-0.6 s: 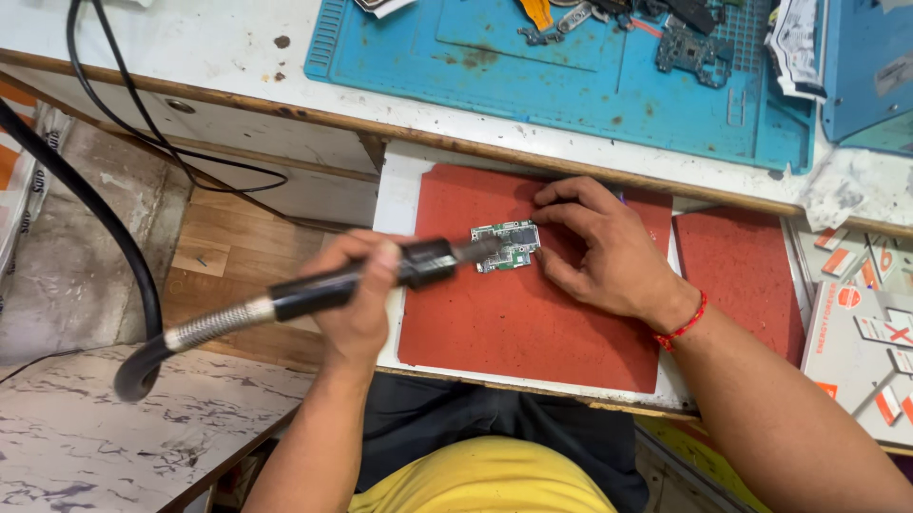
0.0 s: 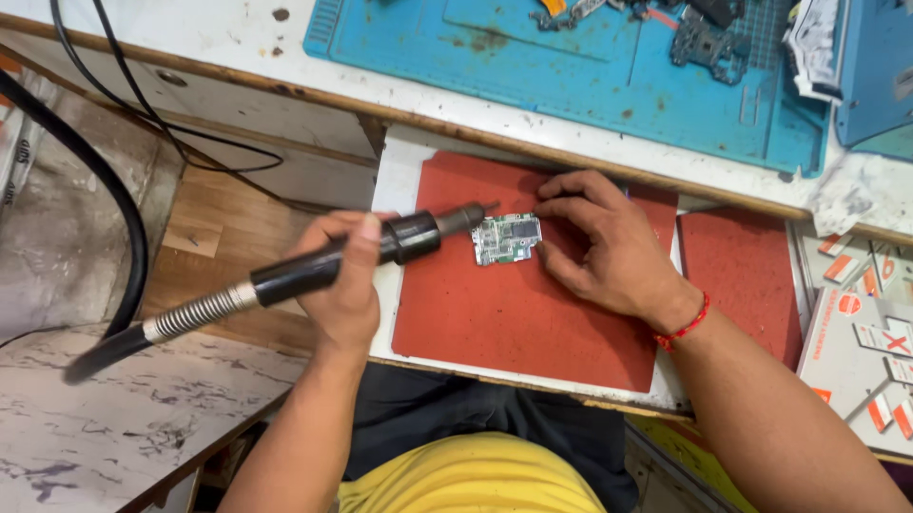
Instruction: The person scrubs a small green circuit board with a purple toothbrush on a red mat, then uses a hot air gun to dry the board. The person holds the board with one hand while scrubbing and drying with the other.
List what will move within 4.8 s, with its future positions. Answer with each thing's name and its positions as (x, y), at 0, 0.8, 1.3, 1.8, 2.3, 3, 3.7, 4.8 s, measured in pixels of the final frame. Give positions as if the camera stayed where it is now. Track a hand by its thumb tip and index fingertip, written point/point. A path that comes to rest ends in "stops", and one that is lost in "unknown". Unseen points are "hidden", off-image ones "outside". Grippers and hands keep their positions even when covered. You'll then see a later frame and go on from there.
black hot air gun with hose: (349, 256) (363, 277) (445, 311) (381, 217) (376, 220) (362, 271) (373, 266) (370, 262)
left hand: (382, 236)/(385, 240) (386, 241)/(389, 247) (526, 301)/(503, 259) (437, 189)/(447, 205) (439, 188)/(443, 203) (419, 234)/(434, 233) (437, 232)/(441, 237) (418, 221)/(420, 218)
right hand: (543, 248)/(539, 211) (537, 262)/(520, 206) (507, 308)/(507, 252) (554, 249)/(531, 199) (550, 243)/(531, 198) (541, 242)/(532, 198) (545, 239)/(537, 199) (538, 239)/(529, 197)

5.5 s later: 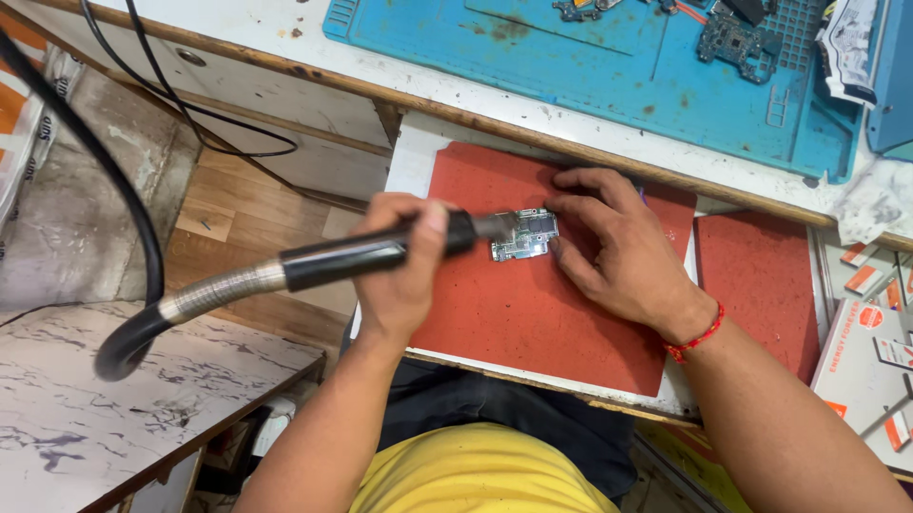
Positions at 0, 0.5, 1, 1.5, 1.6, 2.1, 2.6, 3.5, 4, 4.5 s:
black hot air gun with hose: (377, 251) (385, 258) (401, 269) (393, 269) (372, 251) (370, 252) (378, 252) (370, 247) (365, 245) (369, 252)
left hand: (439, 215)/(443, 211) (448, 220)/(449, 217) (460, 229)/(459, 225) (456, 234)/(456, 228) (441, 221)/(439, 221) (437, 217)/(438, 212) (441, 218)/(440, 214) (439, 219)/(435, 214) (429, 214)/(431, 217) (435, 221)/(439, 221)

